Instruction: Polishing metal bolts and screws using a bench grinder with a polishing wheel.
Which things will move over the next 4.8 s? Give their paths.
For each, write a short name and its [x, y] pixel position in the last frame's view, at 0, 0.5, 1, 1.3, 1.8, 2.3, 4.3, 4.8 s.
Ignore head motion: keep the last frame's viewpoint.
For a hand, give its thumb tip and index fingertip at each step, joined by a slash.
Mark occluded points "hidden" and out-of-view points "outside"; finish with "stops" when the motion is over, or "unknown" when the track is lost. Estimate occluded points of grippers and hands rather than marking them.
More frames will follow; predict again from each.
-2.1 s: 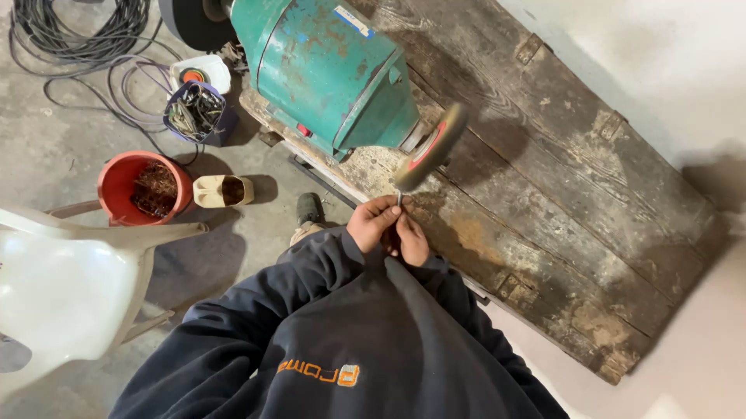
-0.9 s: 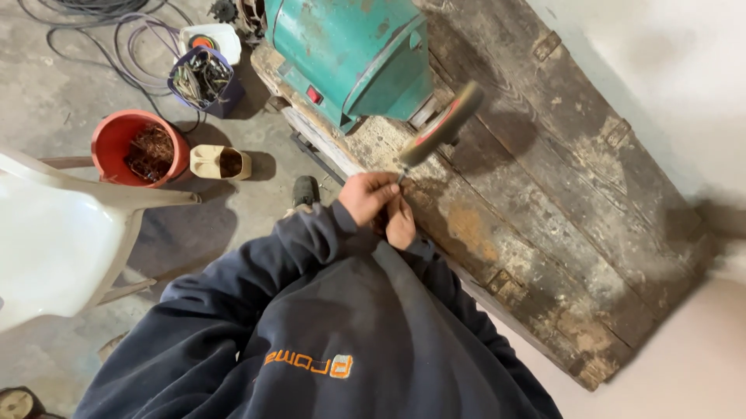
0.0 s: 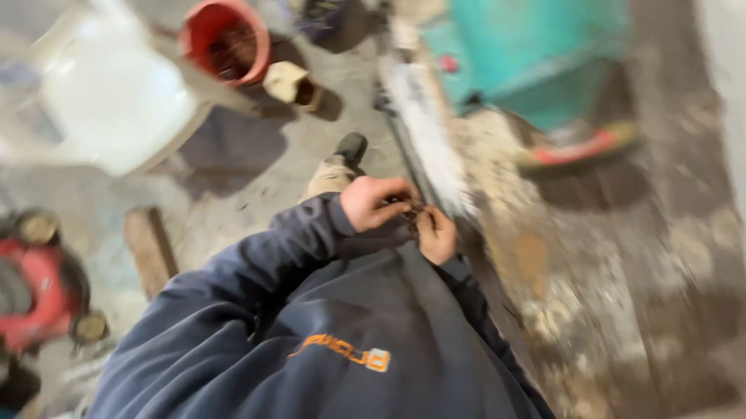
short silver bolt: [414, 209] [341, 180] hidden hidden hidden hidden hidden hidden
left hand: [407, 207]/[413, 198] [340, 183]/[345, 188] [344, 225]/[338, 224] [333, 272]/[336, 257] [385, 272]/[384, 266] [420, 273]/[424, 269] [400, 279]/[400, 281] [392, 274]/[401, 272]
right hand: [422, 213]/[415, 215] [410, 271]/[414, 269] [395, 350]/[393, 351] [376, 350]/[375, 348] [362, 329]/[356, 327] [342, 334]/[338, 331] unknown

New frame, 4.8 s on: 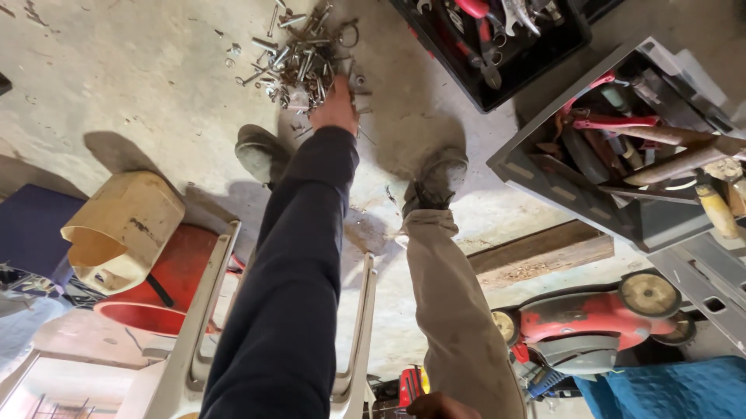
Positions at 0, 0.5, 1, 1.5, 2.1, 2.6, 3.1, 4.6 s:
left hand: [354, 107]/[342, 82] [353, 112]/[345, 109] outside outside outside outside outside outside

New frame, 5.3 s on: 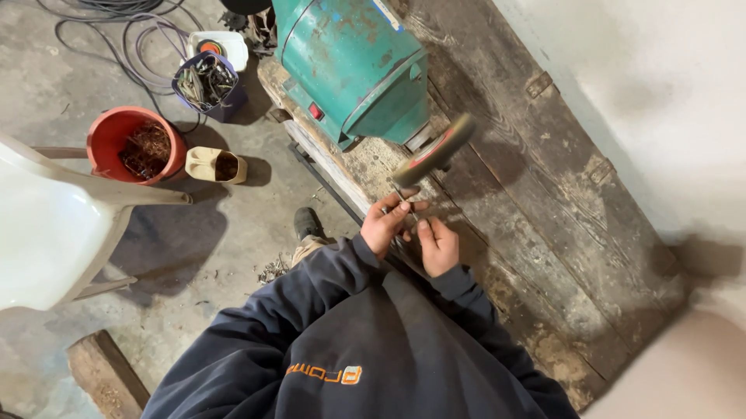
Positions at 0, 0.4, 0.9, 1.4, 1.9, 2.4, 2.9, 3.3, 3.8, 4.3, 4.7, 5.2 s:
long thin metal bolt: [408, 206] [417, 200] [416, 200] [414, 199] [430, 201] [437, 192] [427, 188] [415, 186] [422, 189] [432, 190] [425, 184] [424, 183]
long silver bolt: [386, 212] [392, 203] [394, 206] [370, 190] [370, 197] [381, 194] [374, 188] [361, 182] [369, 184] [377, 192] [374, 180] [369, 179]
left hand: [407, 201]/[419, 197] [421, 200]/[422, 205] [420, 205]/[425, 203] [392, 189]/[393, 187] [394, 195]/[392, 191] [401, 186]/[402, 186] [394, 180]/[395, 188] [381, 173]/[381, 189] [388, 175]/[391, 194] [399, 180]/[400, 193] [395, 170]/[395, 184] [390, 167]/[393, 184]
right hand: [422, 220]/[419, 226] [423, 217]/[424, 215] [423, 216]/[420, 218] [432, 211]/[439, 213] [453, 212]/[459, 205] [462, 196]/[474, 195] [459, 192]/[467, 190] [448, 191]/[455, 191] [459, 192]/[456, 199] [470, 188]/[458, 198] [463, 184]/[452, 203] [463, 180]/[454, 204]

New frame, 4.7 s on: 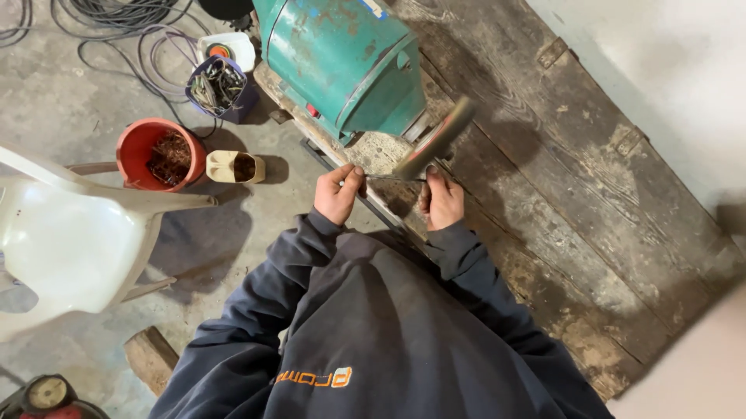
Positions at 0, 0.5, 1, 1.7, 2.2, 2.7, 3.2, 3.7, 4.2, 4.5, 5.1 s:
long thin metal bolt: [394, 178] [394, 177] [394, 178] [390, 178] [410, 179] [406, 197] [381, 194] [392, 177] [391, 173] [397, 178] [399, 179]
long silver bolt: [342, 184] [338, 185] [339, 189] [338, 187] [356, 185] [345, 213] [340, 207] [306, 182] [336, 191] [353, 197] [352, 199]
left hand: [359, 170]/[364, 184] [355, 168]/[363, 184] [355, 172]/[365, 186] [355, 174]/[362, 180] [373, 177]/[377, 178] [362, 205]/[366, 204] [363, 201]/[365, 189] [362, 178]/[371, 164] [368, 176]/[371, 154] [374, 183]/[375, 161] [374, 185]/[376, 162]
right hand: [433, 170]/[428, 190] [432, 165]/[429, 191] [433, 168]/[426, 187] [424, 180]/[418, 186] [440, 184]/[437, 186] [425, 194]/[424, 194] [398, 200]/[398, 195] [405, 189]/[410, 190] [405, 184]/[410, 182] [411, 188]/[416, 191] [409, 192]/[410, 189]

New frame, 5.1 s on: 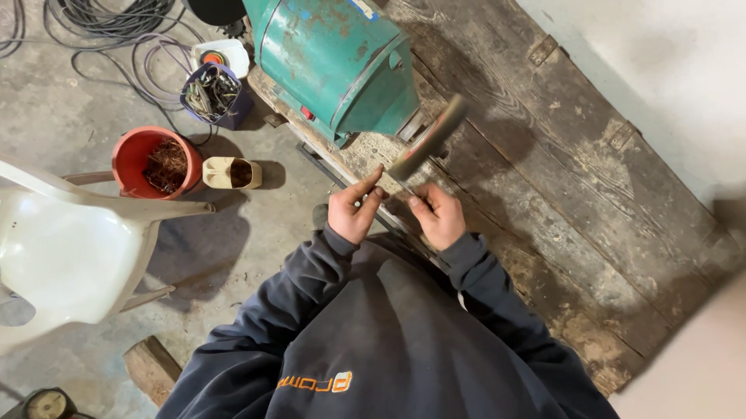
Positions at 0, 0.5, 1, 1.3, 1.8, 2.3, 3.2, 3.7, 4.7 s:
long thin metal bolt: [403, 185] [401, 179] [395, 184] [396, 182] [397, 183] [395, 188] [386, 194] [387, 198] [389, 213]
left hand: [379, 190]/[381, 168] [375, 187]/[378, 167] [383, 192]/[392, 183] [395, 189]/[405, 190] [393, 183]/[399, 187] [393, 180]/[388, 193] [384, 188]/[389, 189] [384, 198]/[393, 190] [387, 208]/[385, 214]
right hand: [413, 198]/[414, 196] [414, 193]/[415, 197] [403, 186]/[397, 197] [411, 184]/[406, 198] [405, 186]/[402, 203] [404, 188]/[399, 204] [392, 203]/[393, 204] [395, 211]/[394, 221] [396, 225]/[393, 241]

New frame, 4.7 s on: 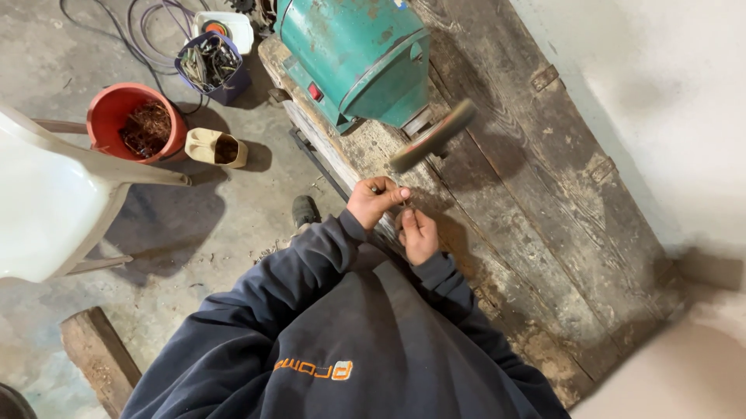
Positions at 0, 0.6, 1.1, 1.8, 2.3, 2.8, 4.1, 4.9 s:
long thin metal bolt: [404, 199] [403, 204] [397, 202] [333, 147] [289, 109] hidden hidden hidden
long silver bolt: [375, 190] [379, 193] [368, 192] [327, 140] [292, 114] [327, 140] [382, 118] [475, 168]
left hand: [405, 194]/[400, 199] [409, 198]/[404, 201] [393, 205]/[393, 206] [340, 142]/[344, 124] [265, 72]/[285, 66] [233, 107]/[246, 107] [360, 106]/[360, 109] [455, 188]/[452, 180]
right hand: [408, 212]/[400, 227] [406, 216]/[396, 227] [397, 213]/[391, 222] [332, 177]/[330, 162] [307, 134]/[295, 145] [331, 153]/[326, 157] [409, 132]/[406, 129] [475, 182]/[471, 172]

